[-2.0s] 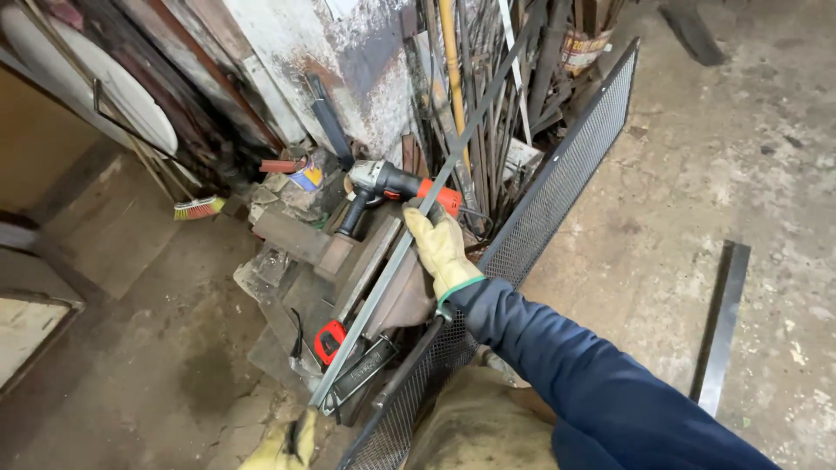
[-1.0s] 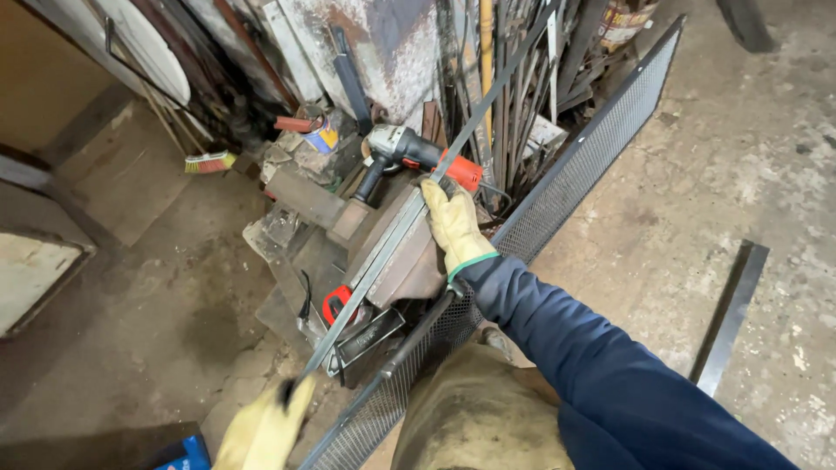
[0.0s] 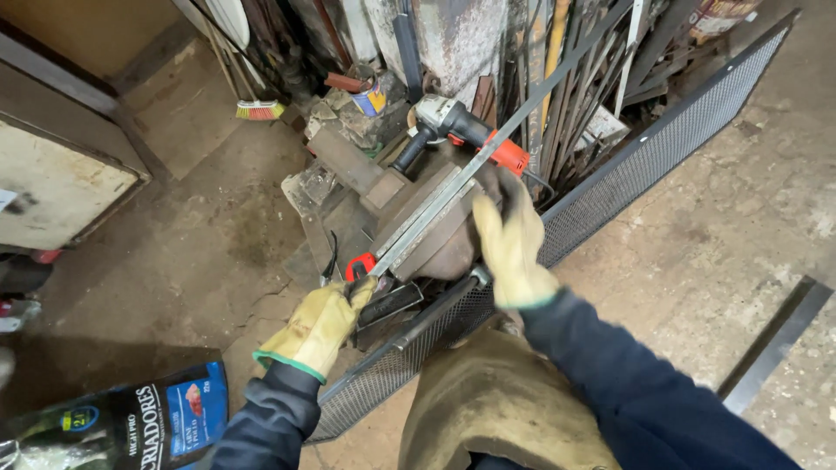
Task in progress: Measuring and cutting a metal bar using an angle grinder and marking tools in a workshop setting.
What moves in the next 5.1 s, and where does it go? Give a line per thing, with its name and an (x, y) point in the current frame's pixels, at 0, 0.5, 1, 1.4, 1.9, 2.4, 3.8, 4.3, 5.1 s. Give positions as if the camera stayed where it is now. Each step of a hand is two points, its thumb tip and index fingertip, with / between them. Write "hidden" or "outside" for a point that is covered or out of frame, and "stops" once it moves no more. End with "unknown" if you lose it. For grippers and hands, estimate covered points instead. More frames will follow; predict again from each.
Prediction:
steel vise handle: (438, 311) (451, 303) (492, 252) (507, 245) (495, 257) stops
left hand: (370, 280)/(354, 297) (373, 279)/(356, 295) (371, 283)/(355, 295) (371, 282)/(352, 301) (372, 280)/(364, 276) (392, 260)/(380, 269) (332, 283)/(309, 268) (362, 282)/(344, 267) (344, 272)/(324, 251)
right hand: (469, 208)/(479, 196) (401, 389)/(396, 369) (471, 251)/(475, 227) (543, 194)/(552, 172) (508, 227)/(516, 219) (519, 201)/(528, 203) (521, 306)/(537, 264) (404, 334)/(409, 307) (414, 310)/(419, 311)

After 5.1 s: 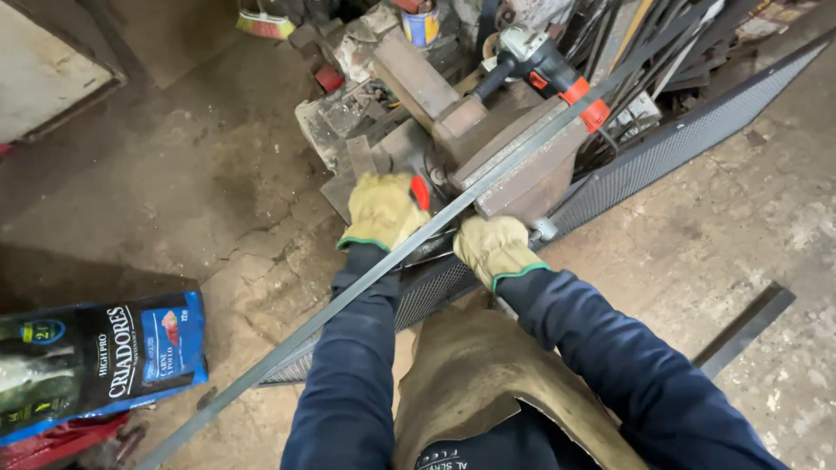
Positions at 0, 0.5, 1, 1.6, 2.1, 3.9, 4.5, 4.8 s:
red tape measure: (418, 193) (324, 177) (305, 298) (611, 315) (587, 305) (540, 62) hidden hidden
thin metal scriber: hidden (536, 253) (706, 259) hidden hidden (818, 169) (813, 177) (822, 172)
left hand: (422, 200)/(403, 173) (335, 181)/(319, 169) (297, 296)/(311, 283) (651, 315)/(612, 273) (597, 317)/(579, 276) (539, 207)/(543, 194) (596, 131)/(598, 125) (704, 21)/(702, 17)
right hand: (483, 253)/(486, 256) (569, 294)/(572, 291) (745, 240)/(728, 237) (669, 300)/(655, 293) (758, 197)/(727, 203) (822, 134)/(831, 157) (820, 142)/(824, 168) (828, 138)/(835, 162)

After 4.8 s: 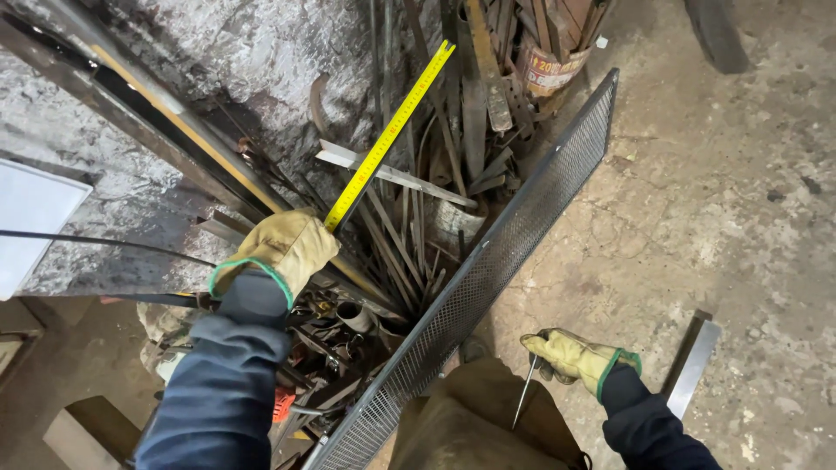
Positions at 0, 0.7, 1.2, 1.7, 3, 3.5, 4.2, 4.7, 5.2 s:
thin metal scriber: (525, 385) (492, 390) outside outside outside outside outside outside outside
left hand: (363, 259)/(361, 255) outside outside outside outside outside outside outside outside
right hand: (524, 337)/(539, 365) (499, 356)/(509, 376) (489, 459)/outside outside outside (198, 453)/outside (198, 450)/outside (203, 446)/outside (203, 450)/outside

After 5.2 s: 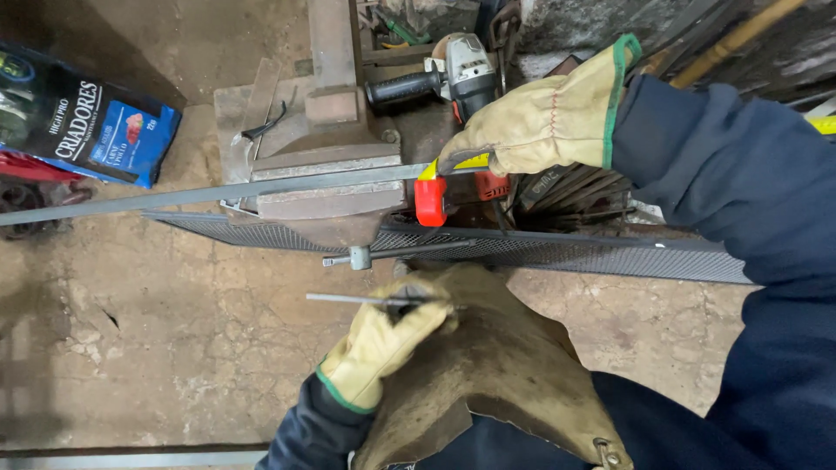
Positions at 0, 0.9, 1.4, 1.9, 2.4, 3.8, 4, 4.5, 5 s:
red tape measure: (430, 201) (436, 189) (435, 194) (435, 195) (435, 195) (432, 212) (431, 230) (426, 256) (426, 241)
thin metal scriber: (376, 300) (444, 229) (449, 229) (449, 230) (449, 226) (442, 235) (444, 231) (444, 230) (443, 221)
left hand: (440, 311)/(442, 310) (470, 209)/(461, 188) (477, 210)/(469, 186) (479, 209)/(467, 187) (478, 202)/(468, 180) (467, 222)/(460, 194) (468, 215)/(463, 188) (469, 210)/(462, 184) (472, 199)/(463, 177)
right hand: (503, 164)/(443, 166) (487, 176)/(441, 182) (496, 167)/(444, 171) (493, 168)/(445, 172) (489, 174)/(446, 178) (465, 161)/(424, 174) (457, 175)/(423, 186) (462, 205)/(440, 214) (463, 176)/(440, 188)

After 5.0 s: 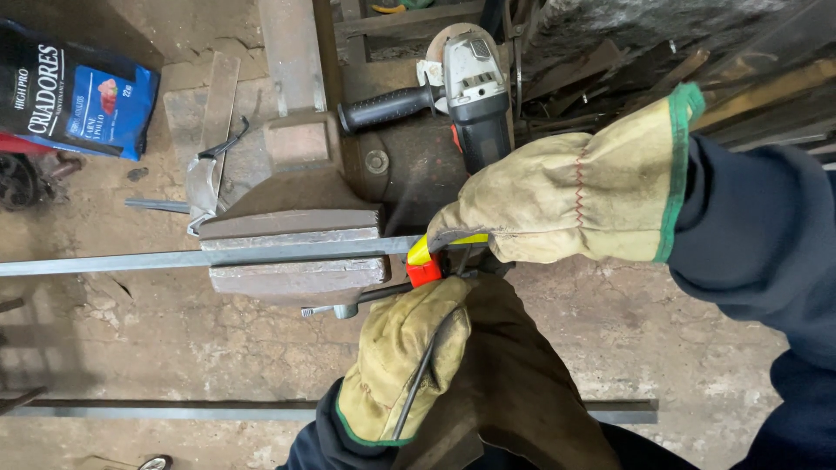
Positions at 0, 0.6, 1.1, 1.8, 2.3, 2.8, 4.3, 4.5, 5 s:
red tape measure: (423, 272) (433, 274) (431, 298) (395, 439) (232, 424) (157, 429) (161, 302) (176, 286) (210, 237)
thin metal scriber: (428, 352) (390, 352) (415, 358) (378, 430) (184, 448) (139, 421) hidden hidden (99, 375)
metal try square: (213, 137) (213, 137) (213, 137) (213, 137) (213, 137) (213, 137) (226, 204) (174, 264) (123, 323)
left hand: (468, 317)/(457, 288) (451, 350)/(415, 326) (479, 351)/(408, 333) (420, 469)/(392, 416) (211, 457)/(211, 421) (161, 428)/(169, 399) (217, 226)/(215, 240) (146, 270)/(161, 270) (118, 348)/(129, 339)
right hand: (467, 196)/(441, 207) (507, 235)/(457, 247) (517, 296)/(450, 276) outside/(420, 429) (323, 435)/(331, 401) (223, 440)/(223, 413) (160, 323)/(175, 287) (170, 313)/(188, 280) (200, 257)/(237, 234)

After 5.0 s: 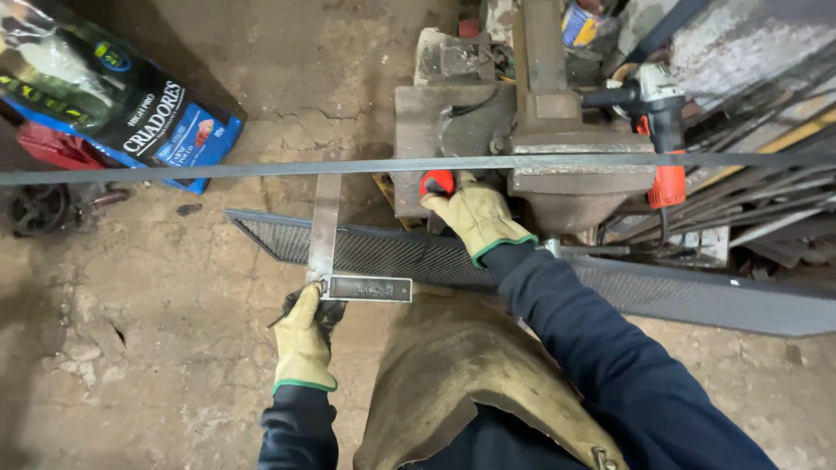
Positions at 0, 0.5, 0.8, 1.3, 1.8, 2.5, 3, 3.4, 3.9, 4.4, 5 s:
red tape measure: (438, 184) (456, 191) (456, 191) (456, 191) (456, 191) hidden hidden hidden hidden hidden hidden
thin metal scriber: (282, 317) (328, 358) (330, 383) (519, 330) (742, 267) (707, 213) (723, 191) (701, 219) (727, 167) (775, 136) (784, 132)
metal try square: (327, 261) (367, 289) (409, 336) (671, 262) (741, 210) (719, 162) (704, 142) (721, 124) (729, 117) stops
left hand: (311, 288)/(316, 285) (356, 324)/(362, 319) (346, 338)/(378, 340) (592, 341)/(588, 329) (784, 268)/(764, 266) (749, 209)/(742, 237) (729, 199)/(738, 207) (705, 220)/(704, 200) (681, 187)/(742, 194) (754, 173)/(796, 156) (765, 172)/(802, 148)
right hand: (427, 199)/(451, 189) (424, 345)/(428, 298) (488, 389)/(477, 358) (748, 338)/(727, 290) (794, 280)/(779, 233) (798, 218)/(794, 157) (783, 197)/(723, 177) (809, 152)/(759, 150) (798, 179)/(759, 138) (792, 182)/(743, 138) (800, 175)/(747, 137)

